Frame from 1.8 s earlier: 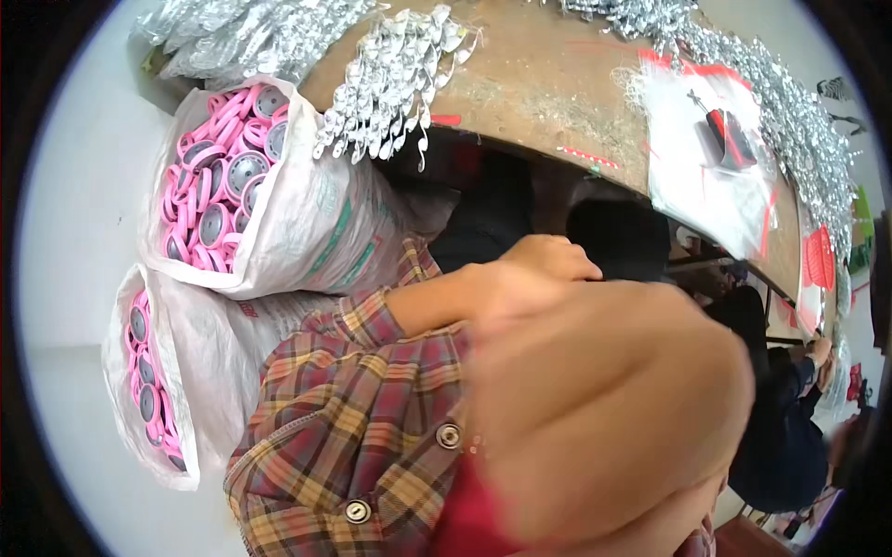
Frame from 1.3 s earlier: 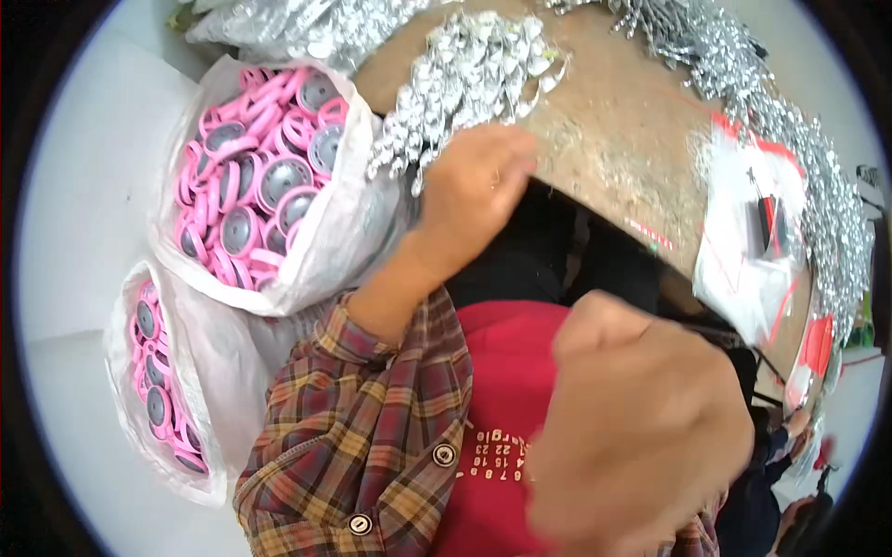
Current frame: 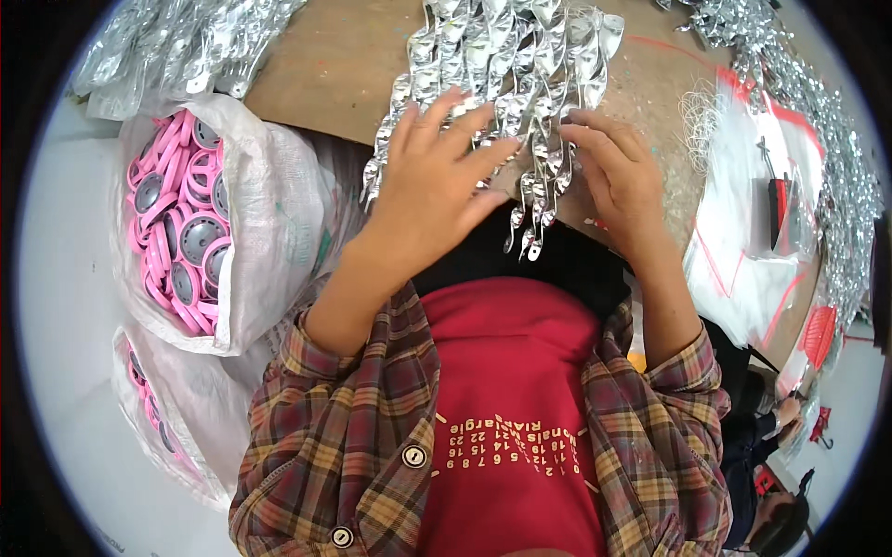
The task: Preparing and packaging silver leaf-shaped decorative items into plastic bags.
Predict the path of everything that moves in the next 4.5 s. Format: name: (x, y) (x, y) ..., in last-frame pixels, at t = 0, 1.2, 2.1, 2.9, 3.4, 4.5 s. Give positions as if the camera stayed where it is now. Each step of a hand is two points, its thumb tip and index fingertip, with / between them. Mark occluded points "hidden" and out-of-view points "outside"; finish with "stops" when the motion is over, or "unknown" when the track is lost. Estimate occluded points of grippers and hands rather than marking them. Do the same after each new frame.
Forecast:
bunch of silver spiral ornaments: (495, 91) (502, 104) (496, 98) (506, 106) (500, 91) (495, 88)
left hand: (498, 196)/(514, 143) (458, 161)/(455, 139) (448, 157)/(447, 133) (440, 157)/(443, 134) (425, 147)/(435, 125) (411, 154)/(403, 120)
right hand: (590, 152)/(568, 128) (551, 181)/(545, 160) (548, 135)/(529, 127) (578, 155)/(555, 143) (561, 151)/(521, 131) (518, 113)/(480, 103)

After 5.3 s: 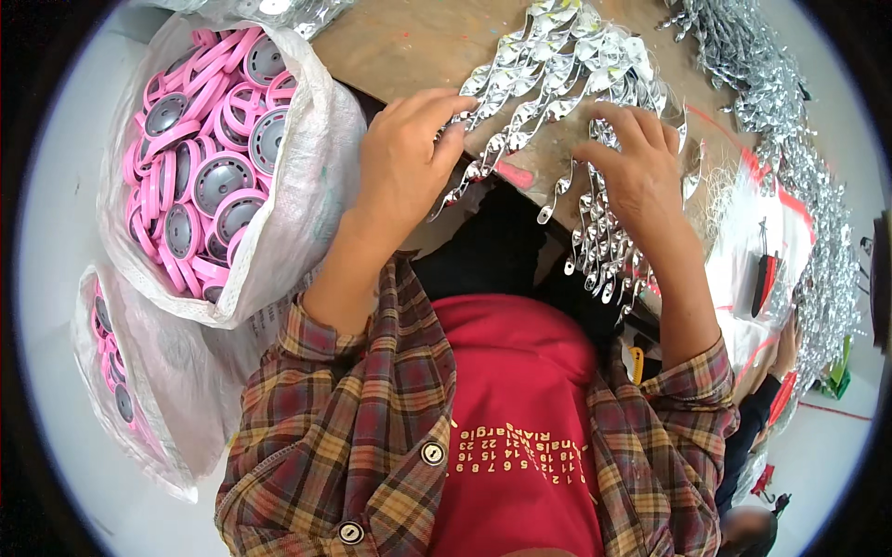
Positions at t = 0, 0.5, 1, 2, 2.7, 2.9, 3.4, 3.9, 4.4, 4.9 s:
bunch of silver spiral ornaments: (578, 114) (567, 110) (562, 105) (574, 105) (558, 110) (560, 112) (561, 110) (570, 111) (593, 121) (611, 169)
left hand: (459, 127)/(467, 106) (457, 125)/(464, 103) (458, 125)/(464, 104) (454, 126)/(459, 102) (431, 115)/(440, 93) (430, 114)/(439, 91) (426, 111)/(438, 91) (412, 115)/(423, 91) (430, 121)/(442, 98) (423, 108)/(428, 83)
right hand: (607, 157)/(584, 148) (565, 133)/(546, 120) (559, 126)/(542, 117) (572, 116)/(538, 88) (572, 101)/(540, 80) (572, 107)/(541, 87) (560, 109)/(526, 90) (554, 111)/(529, 92) (566, 114)/(539, 88) (682, 279)/(670, 261)

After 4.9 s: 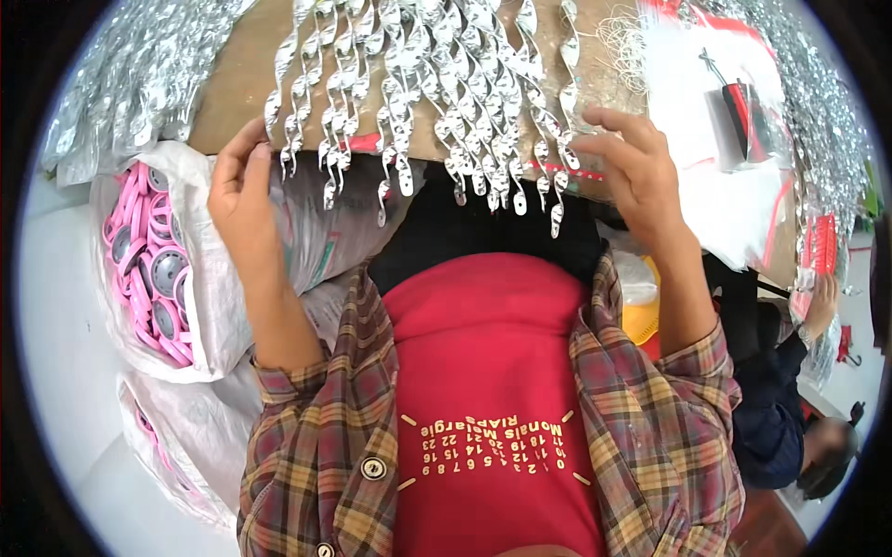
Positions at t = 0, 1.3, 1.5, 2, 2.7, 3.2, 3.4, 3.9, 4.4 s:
bunch of silver spiral ornaments: (439, 84) (438, 84) (435, 84) (432, 87) (425, 86) (413, 88) (411, 87) (410, 84) (411, 77)
single silver spiral ornament: (283, 63) (286, 76) (283, 77) (283, 77) (279, 88) (279, 92) stops
right hand: (616, 150)/(586, 136) (595, 145)/(576, 140) (593, 145)/(573, 140) (564, 137)/(533, 126) (544, 142)/(518, 137) (530, 137)/(494, 132) (527, 133)/(488, 130) (506, 135)/(463, 131) (437, 166)/(415, 163)

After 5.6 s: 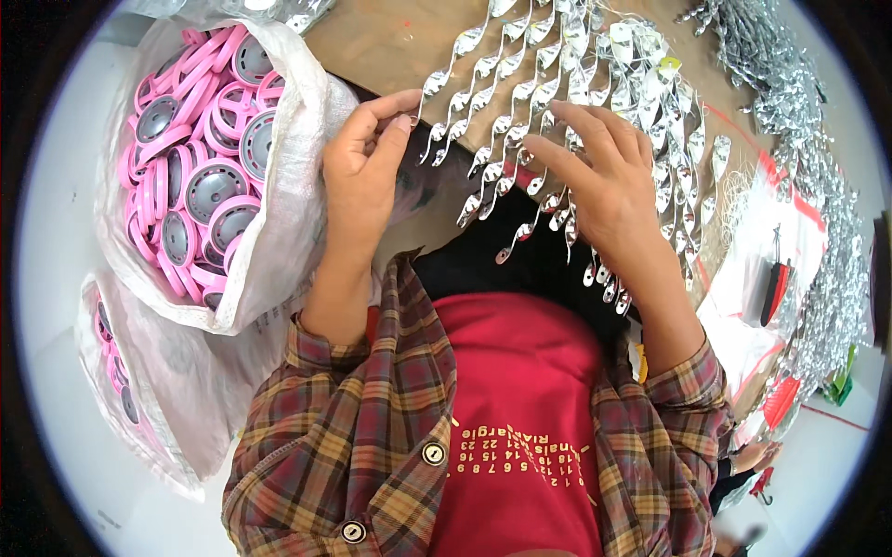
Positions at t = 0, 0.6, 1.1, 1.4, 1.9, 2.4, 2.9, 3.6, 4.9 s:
bunch of silver spiral ornaments: (599, 128) (586, 115) (622, 121) (631, 141) (621, 145) (638, 160) (632, 157) (635, 163) (647, 205)
single silver spiral ornament: (457, 58) (456, 40) outside (426, 11) stops
left hand: (407, 117)/(417, 95) (399, 115)/(405, 94) (387, 81)/(395, 57) (474, 68)/(487, 27) (599, 138)/(595, 76) (604, 163)/(628, 104) (584, 145)/(605, 102) (598, 133)/(603, 79) (680, 178)/(687, 130)
right hand: (587, 168)/(545, 146) (553, 137)/(512, 115) (618, 202)/(601, 166) (693, 269)/(714, 240) (625, 193)/(668, 160) (637, 202)/(663, 164) (667, 200)/(678, 176) (646, 126)/(649, 95) (642, 204)/(678, 173)

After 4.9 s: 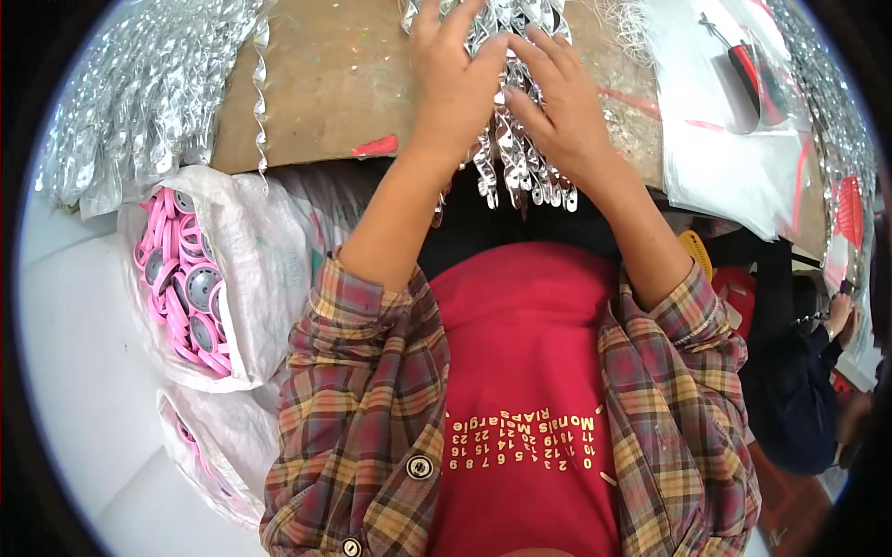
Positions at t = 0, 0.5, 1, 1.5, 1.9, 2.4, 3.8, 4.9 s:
bunch of silver spiral ornaments: (509, 84) (505, 91) (518, 71) (497, 61) (499, 58) (505, 63) (509, 76) (512, 72)
left hand: (502, 37)/outside (480, 70)/(464, 20) (478, 70)/(468, 26) (482, 47)/(442, 10) (491, 51)/(467, 14) (496, 60)/(462, 17) (501, 57)/(492, 9) (428, 58)/(415, 21)
right hand: (511, 86)/(512, 36) (489, 262)/(452, 236) (460, 267)/(436, 218) (519, 53)/(534, 12) (514, 59)/(509, 15) outside (507, 60)/(530, 16) (767, 84)/(766, 70)

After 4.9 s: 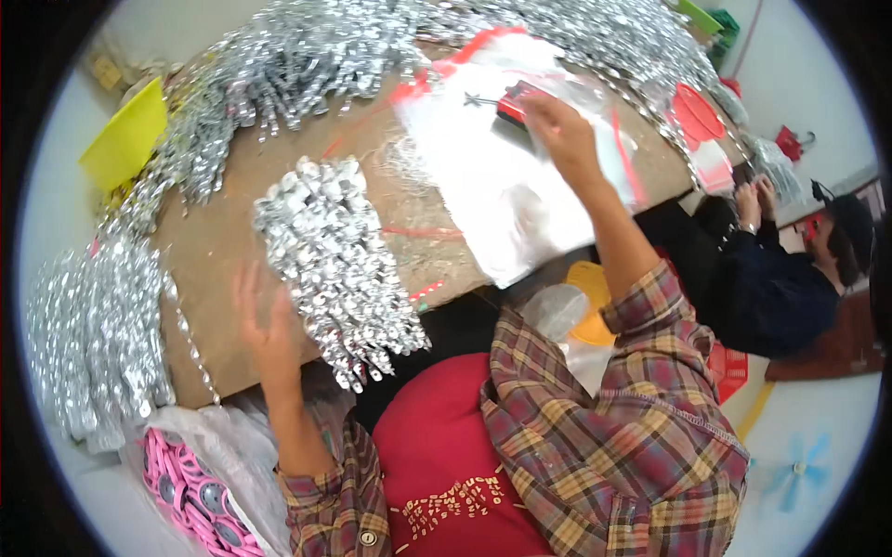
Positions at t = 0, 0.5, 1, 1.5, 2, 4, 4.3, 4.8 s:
clear plastic bag with red strip: hidden (517, 181) (559, 101) (558, 50) (490, 126) (621, 176) (711, 210) (720, 288)
left hand: (283, 292)/(263, 265) (267, 340)/(244, 309) (278, 340)/(257, 312) (296, 314)/(265, 267) (272, 162)/(178, 87) (372, 411)/(343, 321) (508, 418)/(533, 391) (447, 375)/(449, 360)
right hand: (531, 119)/(526, 106) (549, 139)/(577, 109) (644, 88)/(641, 78) (724, 87)/(718, 66) (665, 84)/(655, 63) (706, 189)/(718, 170) (756, 265)/(757, 257) (753, 313)/(752, 305)

